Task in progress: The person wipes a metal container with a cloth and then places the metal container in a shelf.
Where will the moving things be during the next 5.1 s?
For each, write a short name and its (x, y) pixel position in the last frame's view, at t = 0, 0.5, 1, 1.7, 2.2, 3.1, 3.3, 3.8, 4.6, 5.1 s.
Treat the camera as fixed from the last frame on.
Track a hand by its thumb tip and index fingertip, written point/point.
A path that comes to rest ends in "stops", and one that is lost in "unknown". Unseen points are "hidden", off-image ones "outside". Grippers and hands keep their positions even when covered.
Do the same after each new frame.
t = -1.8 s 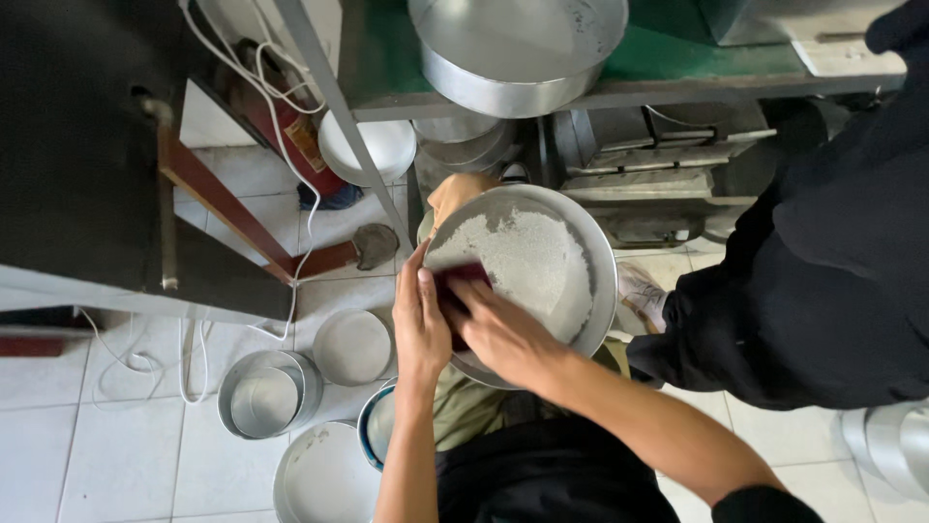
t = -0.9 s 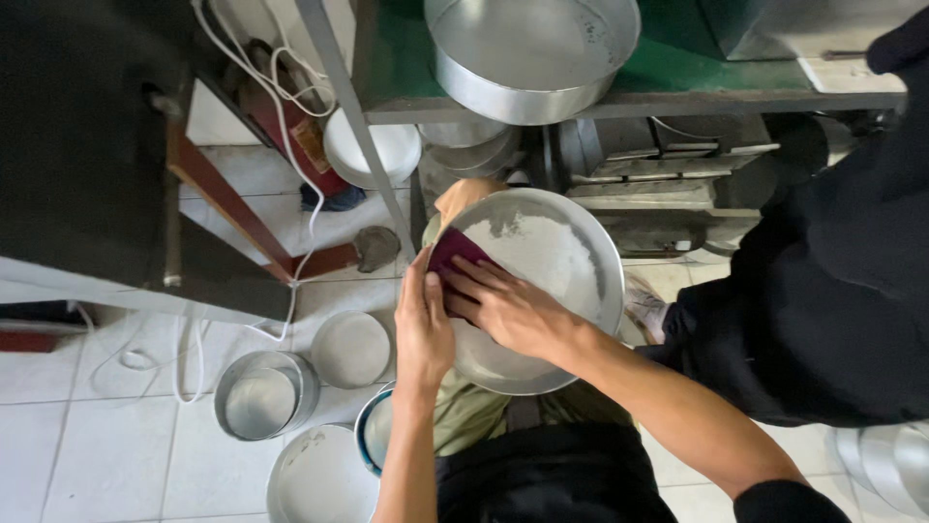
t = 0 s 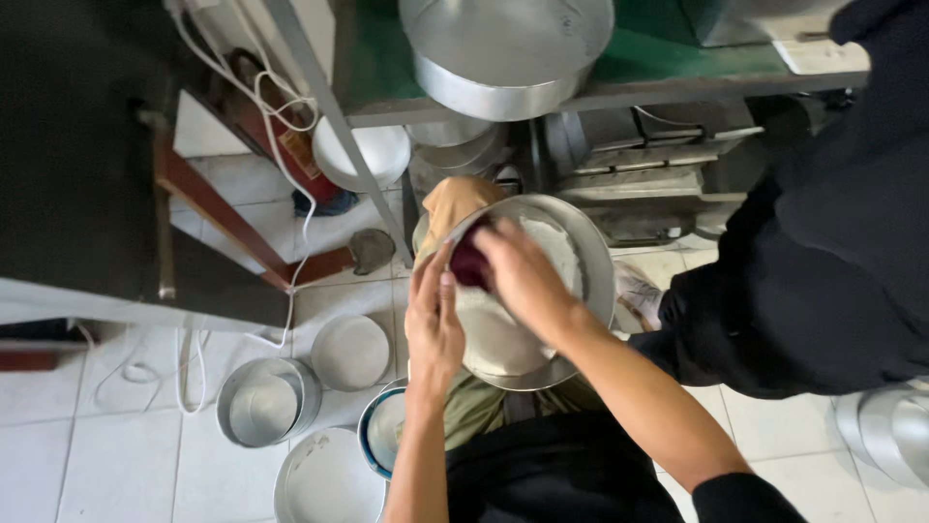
magenta cloth: (475, 257) (452, 305) (464, 245) (502, 304) (457, 259) (565, 317) (562, 256) (461, 326) (554, 332) (450, 275)
left hand: (444, 267)/(453, 234) (416, 267)/(424, 236) (418, 271)/(425, 239) (427, 266)/(434, 233) (425, 268)/(429, 236) (440, 267)/(445, 236) (434, 267)/(440, 233) (413, 269)/(421, 237) (422, 267)/(431, 236) (419, 272)/(425, 242)
right hand: (479, 269)/(472, 247) (461, 332)/(448, 325) (474, 262)/(462, 256) (514, 325)/(506, 303) (454, 289)/(448, 285) (567, 338)/(564, 317) (549, 287)/(558, 255) (463, 343)/(445, 346) (572, 338)/(557, 322) (459, 303)/(444, 284)

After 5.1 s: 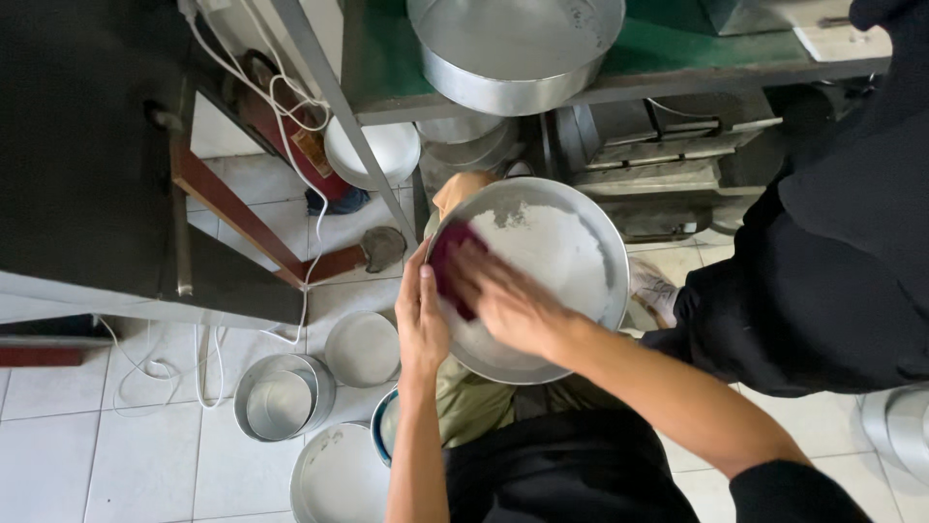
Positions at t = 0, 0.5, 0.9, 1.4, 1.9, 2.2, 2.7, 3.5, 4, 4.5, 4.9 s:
magenta cloth: (457, 267) (493, 227) (482, 233) (549, 333) (488, 225) (470, 258) (468, 244) (493, 225) (498, 230) (508, 243) (508, 240)
right hand: (466, 295)/(451, 277) (491, 263)/(484, 227) (482, 266)/(466, 239) (559, 345)/(555, 333) (480, 267)/(457, 234) (477, 295)/(460, 269) (485, 292)/(461, 262) (501, 267)/(474, 230) (488, 278)/(481, 242) (514, 298)/(512, 259) (508, 274)/(530, 262)

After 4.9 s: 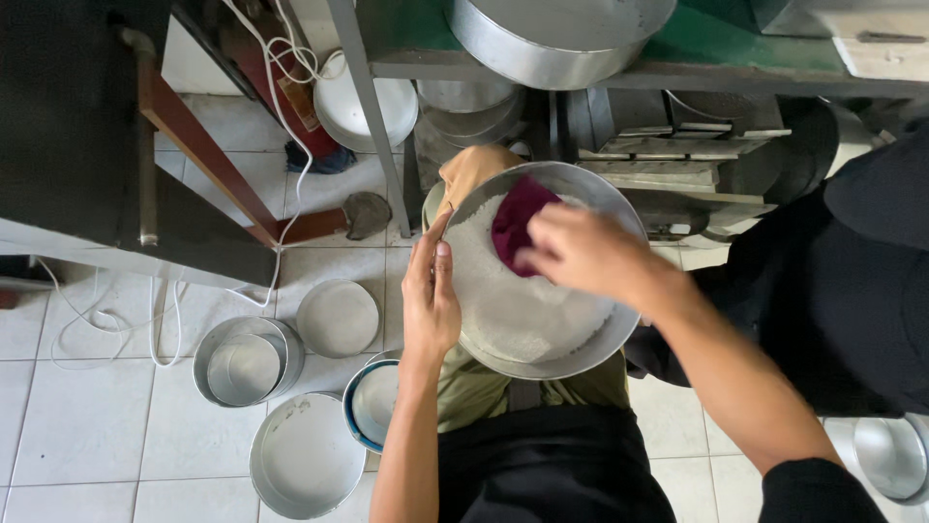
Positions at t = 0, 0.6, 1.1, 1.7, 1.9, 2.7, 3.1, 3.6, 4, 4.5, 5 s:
round metal pan: (544, 270) (543, 270) (516, 326) (524, 334) stops
magenta cloth: (525, 225) (517, 255) (482, 336) (537, 320) (565, 306) (774, 285) (807, 283) (852, 237) (847, 200) (795, 181) (794, 175)
left hand: (442, 241)/(452, 207) (436, 241)/(447, 208) (436, 264)/(454, 233) (527, 336)/(507, 305) (508, 301)/(529, 269) (764, 239)/(849, 181) (825, 274)/(833, 223) (785, 216)/(807, 183) (743, 158)/(726, 159) (708, 127)/(691, 136) (721, 133)/(716, 121)
right hand: (522, 262)/(546, 251) (529, 249)/(528, 232) (522, 324)/(512, 303) (542, 326)/(538, 305) (599, 279)/(598, 253) (789, 263)/(797, 237) (819, 246)/(845, 226) (900, 235)/(922, 206) outside outside (915, 190)/outside

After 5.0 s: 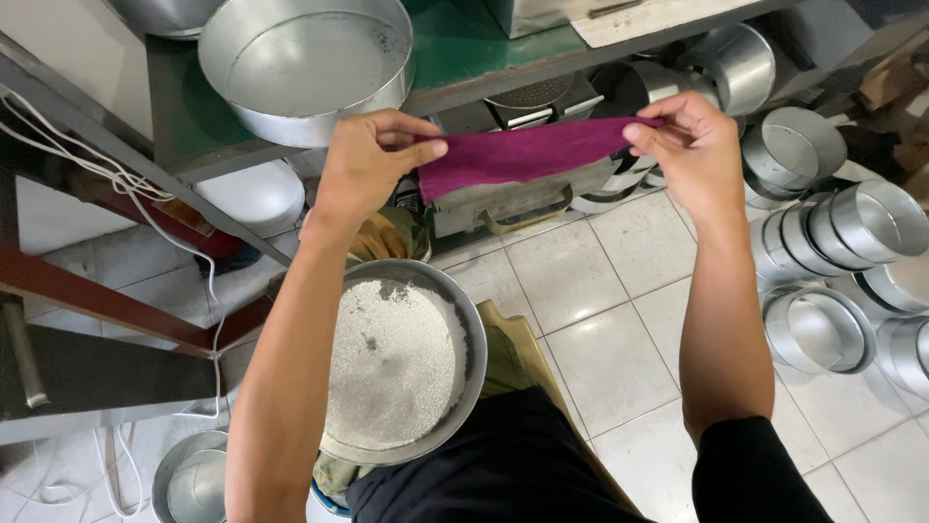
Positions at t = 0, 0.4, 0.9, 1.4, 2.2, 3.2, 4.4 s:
magenta cloth: (525, 155) (510, 158) (508, 156) (509, 145) (512, 142) (512, 136) (511, 145)
left hand: (444, 146)/(440, 138) (432, 123)/(424, 107) (424, 121)/(428, 113) (425, 118)/(425, 88) (417, 108)/(420, 91) (400, 119)/(408, 93) (389, 131)/(392, 122)
right hand: (624, 134)/(640, 121) (619, 135)/(635, 120) (617, 128)/(630, 122) (623, 128)/(636, 115) (641, 118)/(646, 77) (638, 79)/(656, 37) (645, 101)/(653, 88)

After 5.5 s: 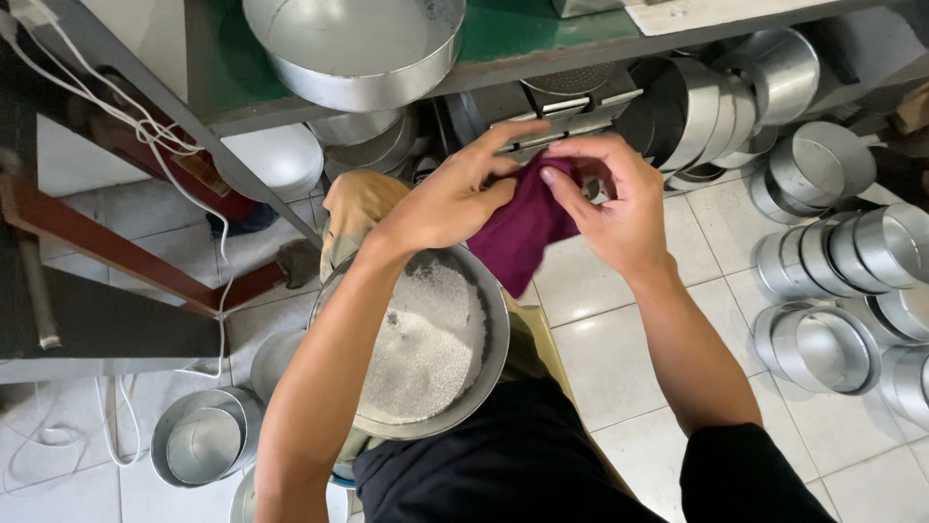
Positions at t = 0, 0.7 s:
left hand: (504, 184)/(553, 128) (504, 198)/(486, 165)
right hand: (543, 167)/(552, 137) (583, 144)/(579, 134)

